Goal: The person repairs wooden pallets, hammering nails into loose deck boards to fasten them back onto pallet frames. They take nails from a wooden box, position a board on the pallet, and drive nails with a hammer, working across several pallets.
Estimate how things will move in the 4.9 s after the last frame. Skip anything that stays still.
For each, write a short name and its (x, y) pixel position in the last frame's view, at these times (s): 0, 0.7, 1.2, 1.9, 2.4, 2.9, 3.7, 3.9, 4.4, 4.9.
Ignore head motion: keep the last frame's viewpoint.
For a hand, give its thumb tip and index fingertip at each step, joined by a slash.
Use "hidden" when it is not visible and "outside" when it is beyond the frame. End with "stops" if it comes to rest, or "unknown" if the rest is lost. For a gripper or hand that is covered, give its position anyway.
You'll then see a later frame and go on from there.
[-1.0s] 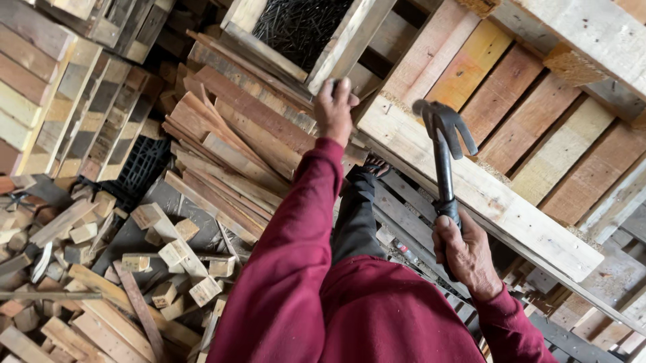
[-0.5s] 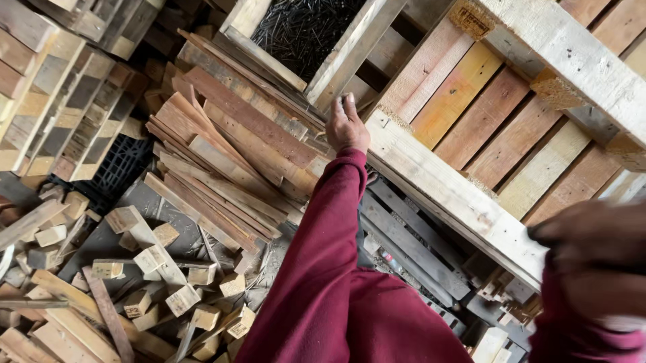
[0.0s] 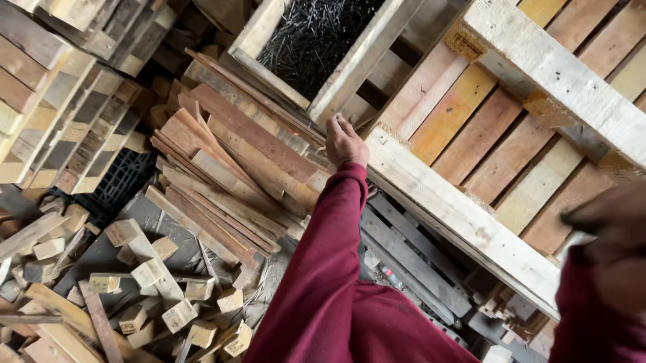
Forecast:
claw hammer: (577, 219) (428, 198) (421, 206) (420, 223) (422, 218) (470, 209) (416, 212) (624, 288) (464, 196) (465, 301)
handful of nails: hidden hidden (339, 149) (349, 166) (367, 160) (360, 155) hidden hidden hidden (411, 207)
left hand: (341, 113)/(338, 112) (339, 114)/(338, 122) (335, 130)/(340, 138) (363, 157)/(369, 159) (382, 160)/(380, 157) (376, 151)/(378, 143) (341, 115)/(340, 118) (341, 117)/(345, 118) (340, 109)/(343, 107) (424, 209)/(424, 205)
right hand: (600, 227)/(555, 227) (439, 217)/(437, 223) (426, 250)/(425, 254) (420, 266)/(416, 274) (420, 265)/(413, 266) (458, 268)/(443, 264) (426, 244)/(419, 249) (577, 286)/(548, 274) (445, 255)/(436, 253) (439, 335)/(436, 335)

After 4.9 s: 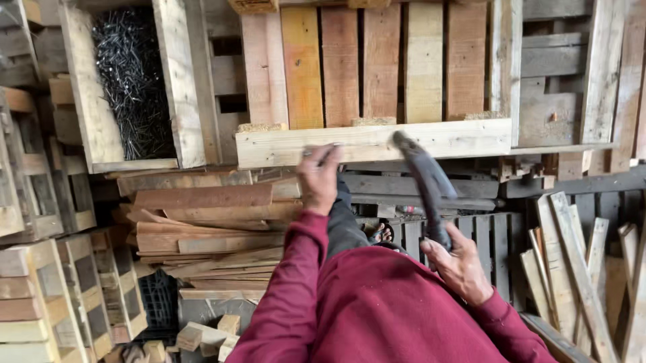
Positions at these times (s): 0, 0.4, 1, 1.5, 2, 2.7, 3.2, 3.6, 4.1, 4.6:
claw hammer: (429, 194) (442, 184) (628, 240) hidden hidden (425, 165) (419, 169) (411, 172) (409, 176) (423, 173)
handful of nails: (325, 155) (372, 134) (347, 111) (326, 92) (327, 91) (329, 126) (344, 140) (345, 145) (336, 136) (353, 145)
left hand: (335, 148)/(334, 144) (387, 133)/(383, 125) (347, 100)/(350, 88) (330, 86)/(326, 90) (333, 85)/(330, 90) (313, 103)/(320, 99) (335, 129)/(341, 125) (335, 133)/(338, 137) (341, 148)/(344, 146) (364, 146)/(362, 140)
right hand: (425, 239)/(427, 239) (436, 228)/(435, 238) (618, 240)/(570, 224) (616, 211)/(583, 215) (606, 195)/(577, 194) (424, 199)/(424, 207) (422, 203)/(417, 217) (416, 210)/(413, 225) (413, 218)/(414, 226) (427, 215)/(422, 220)

